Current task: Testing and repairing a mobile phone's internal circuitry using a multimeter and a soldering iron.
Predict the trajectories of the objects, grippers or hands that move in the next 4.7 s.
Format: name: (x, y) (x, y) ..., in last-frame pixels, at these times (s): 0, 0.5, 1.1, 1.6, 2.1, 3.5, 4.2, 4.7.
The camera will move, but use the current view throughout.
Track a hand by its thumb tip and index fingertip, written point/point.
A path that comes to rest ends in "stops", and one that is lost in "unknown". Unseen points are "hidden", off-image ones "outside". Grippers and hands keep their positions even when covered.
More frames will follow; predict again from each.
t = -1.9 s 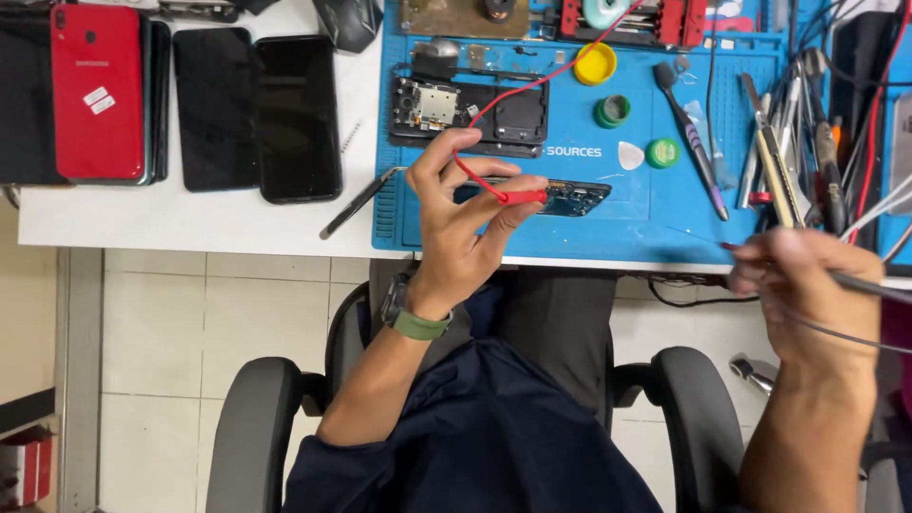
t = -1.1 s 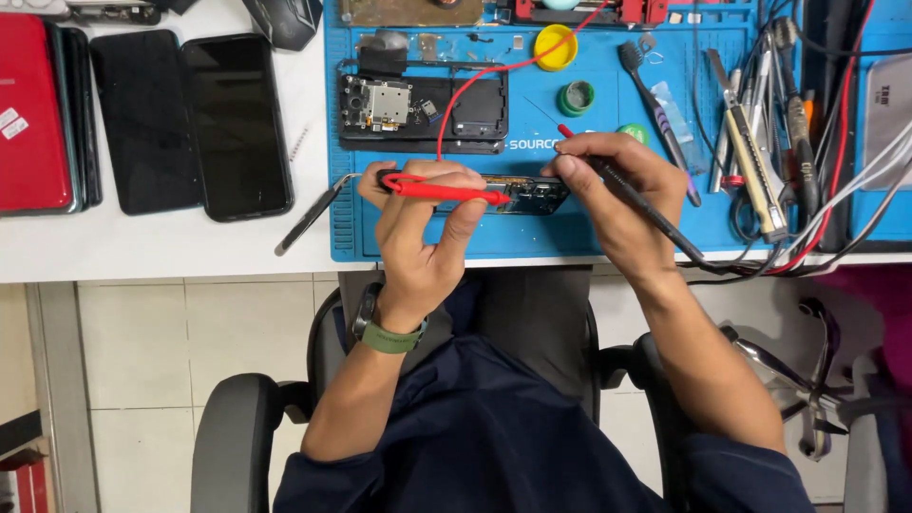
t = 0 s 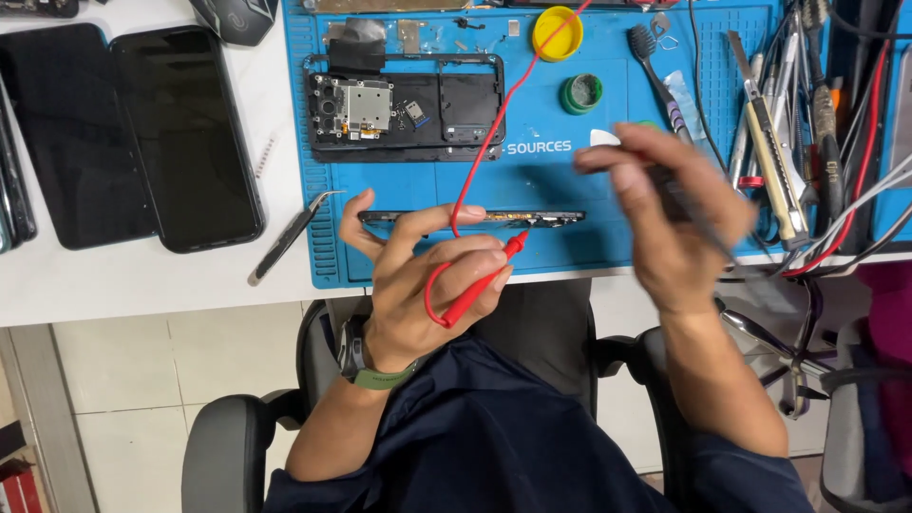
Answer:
black multimeter probe with red tip: (684, 207) (729, 217) (676, 209) (670, 219) (671, 221) (690, 225) (689, 165) (679, 205)
right hand: (619, 172)/(620, 131) (616, 190)/(622, 163) (569, 218)/(571, 208) (560, 223)/(562, 212) (560, 226)/(561, 215) (564, 229)/(553, 222) (582, 186)/(574, 181) (572, 206)/(559, 202)

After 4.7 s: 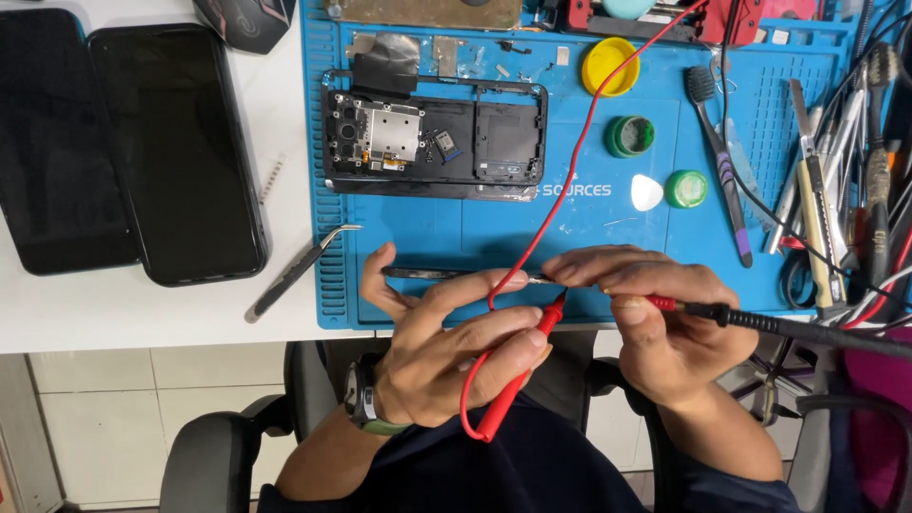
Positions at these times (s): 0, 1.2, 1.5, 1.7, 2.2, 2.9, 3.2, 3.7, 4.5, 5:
opened smartphone with exposed circuitry: (510, 279) (505, 282) (511, 283) (513, 286) (522, 295) (510, 281) (506, 289) (511, 286) (511, 285) (510, 294)
red multimeter probe: (522, 366) (524, 374) (525, 375) (526, 375) (531, 380) (524, 372) (529, 347) (535, 330) (534, 360) (516, 366)
black multimeter probe with red tip: (755, 322) (738, 344) (750, 346) (752, 348) (765, 356) (738, 349) (723, 350) (700, 342) (738, 359) (606, 444)
left hand: (542, 330)/(540, 345) (528, 345)/(543, 350) (537, 343)/(543, 356) (546, 342)/(543, 360) (559, 344)/(544, 366) (520, 349)/(545, 349) (524, 338)/(544, 345) (529, 338)/(550, 338) (544, 343)/(540, 353) (539, 370)/(543, 340)
right hand: (627, 300)/(609, 287) (620, 312)/(600, 301) (620, 310)/(601, 302) (625, 314)/(606, 299) (628, 326)/(607, 307) (627, 321)/(609, 305) (620, 333)/(607, 329) (616, 333)/(611, 322) (621, 321)/(600, 308) (555, 389)/(540, 346)

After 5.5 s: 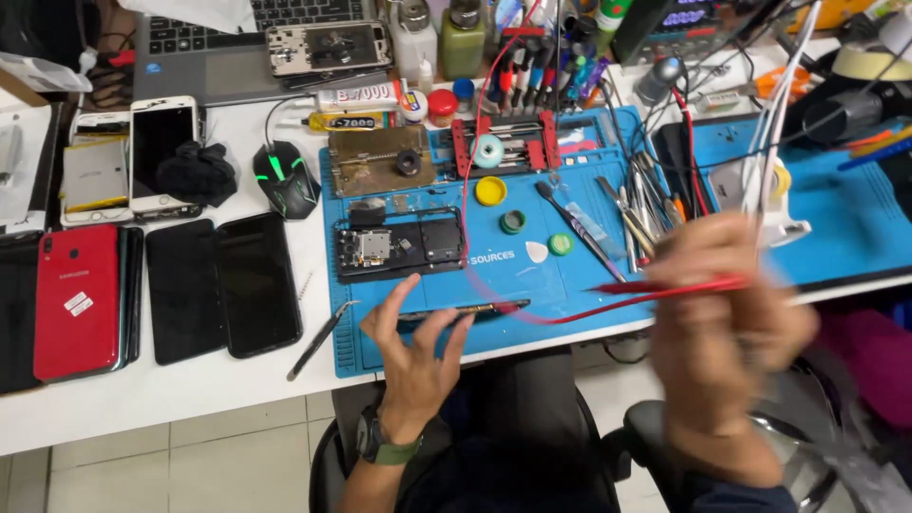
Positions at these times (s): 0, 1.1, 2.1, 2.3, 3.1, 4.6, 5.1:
opened smartphone with exposed circuitry: (465, 309) outside (475, 500) (471, 496) (464, 471) (445, 332) (449, 323)
left hand: (469, 316)/(455, 309) outside outside outside outside (442, 336)/(440, 328) (444, 325)/(439, 313)
right hand: (685, 294)/(663, 288) (645, 468)/(568, 377) (670, 472)/(600, 378) (664, 468)/(597, 380) (656, 450)/(598, 394) unknown

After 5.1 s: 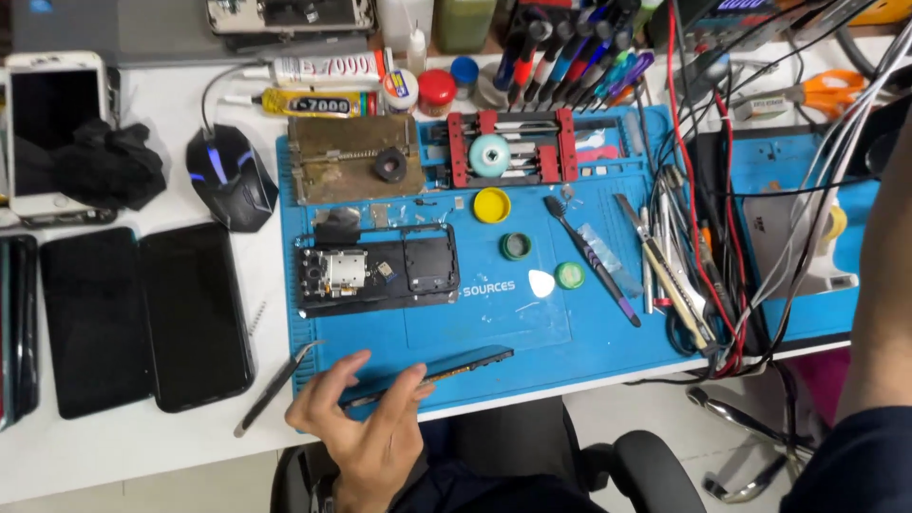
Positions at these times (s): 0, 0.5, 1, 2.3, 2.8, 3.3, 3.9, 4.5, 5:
opened smartphone with exposed circuitry: (430, 379) (408, 379) (417, 386) (409, 382) (413, 387) (424, 392) stops
green-handled soldering iron: hidden hidden (533, 463) (495, 431) (529, 454) (525, 458) (527, 462) (521, 458) (520, 459)
left hand: (424, 379)/(420, 366) (415, 381)/(416, 374) (412, 385)/(407, 372) (411, 381)/(406, 370) (411, 383)/(407, 372) (399, 375)/(412, 381) stops

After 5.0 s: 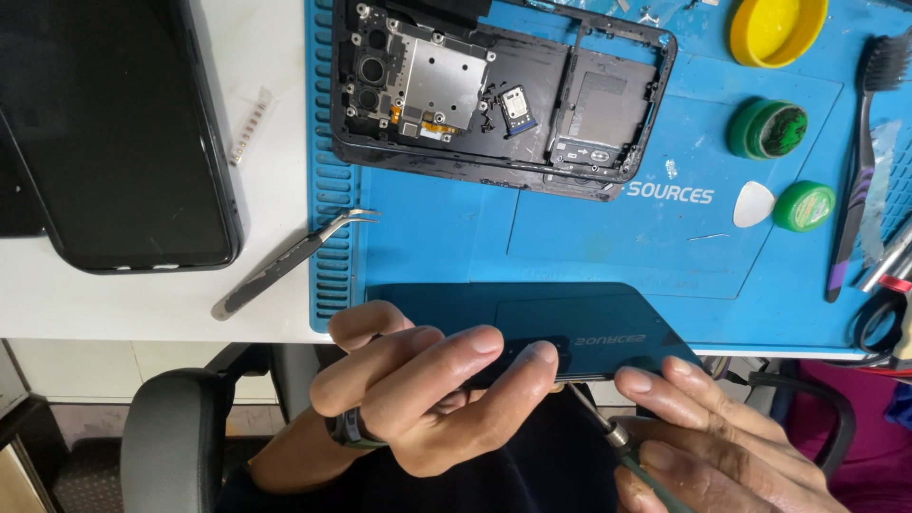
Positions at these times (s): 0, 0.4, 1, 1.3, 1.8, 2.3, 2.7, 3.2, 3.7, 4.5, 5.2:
left hand: (541, 363)/(560, 370) (543, 365)/(564, 371) (543, 366)/(561, 371) (539, 364)/(563, 370) (534, 361)/(564, 373) (542, 369)/(565, 371) (540, 361)/(565, 371) (541, 369)/(565, 372) (546, 371)/(565, 368) (555, 374)/(565, 365) (555, 374)/(566, 365)
right hand: (626, 488)/(639, 447) (631, 491)/(636, 440) (637, 489)/(636, 431) (631, 497)/(634, 431) (636, 489)/(637, 432) (631, 492)/(634, 431) (624, 489)/(633, 431) (630, 485)/(637, 435) (632, 483)/(636, 438) (628, 463)/(638, 438) (621, 458)/(637, 440)

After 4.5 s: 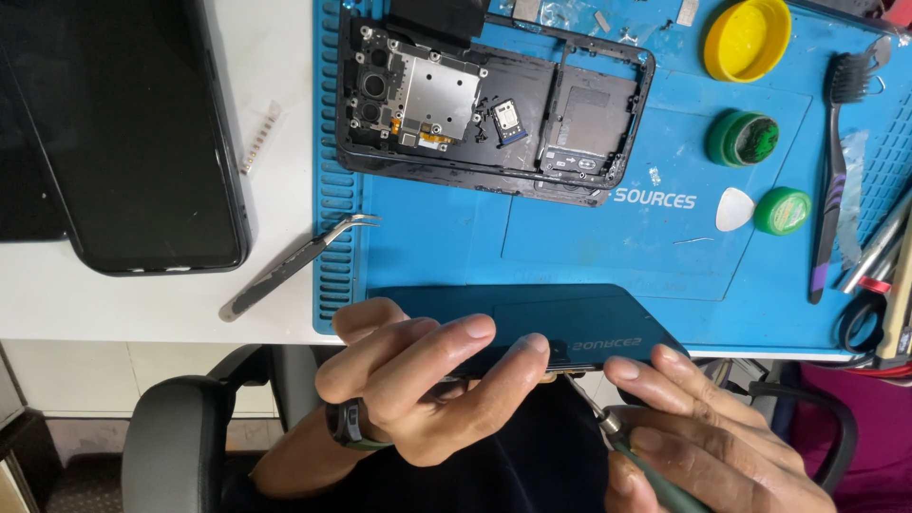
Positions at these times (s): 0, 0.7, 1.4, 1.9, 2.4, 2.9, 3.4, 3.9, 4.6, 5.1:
opened smartphone with exposed circuitry: (533, 343) (533, 343) (534, 344) (534, 343) (542, 345) (543, 352) (546, 354) (546, 352) (566, 359) (553, 359)
green-handled soldering iron: (646, 469) (644, 468) (645, 468) (651, 467) (776, 440) (744, 361) (748, 366) (745, 365) outside hidden
left hand: (542, 364)/(552, 356) (543, 364)/(553, 356) (548, 362)/(553, 356) (548, 357)/(555, 357) (554, 353)/(556, 355) (558, 376)/(548, 341) (516, 379)/(546, 334) (551, 382)/(533, 339) (547, 392)/(544, 354) (538, 389)/(529, 348)
right hand: (617, 455)/(625, 429) (609, 450)/(624, 432) (613, 447)/(624, 424) (617, 442)/(624, 420) (727, 446)/(763, 394) (696, 332)/(718, 306) (694, 331)/(718, 304) (695, 328)/(713, 303) outside unknown

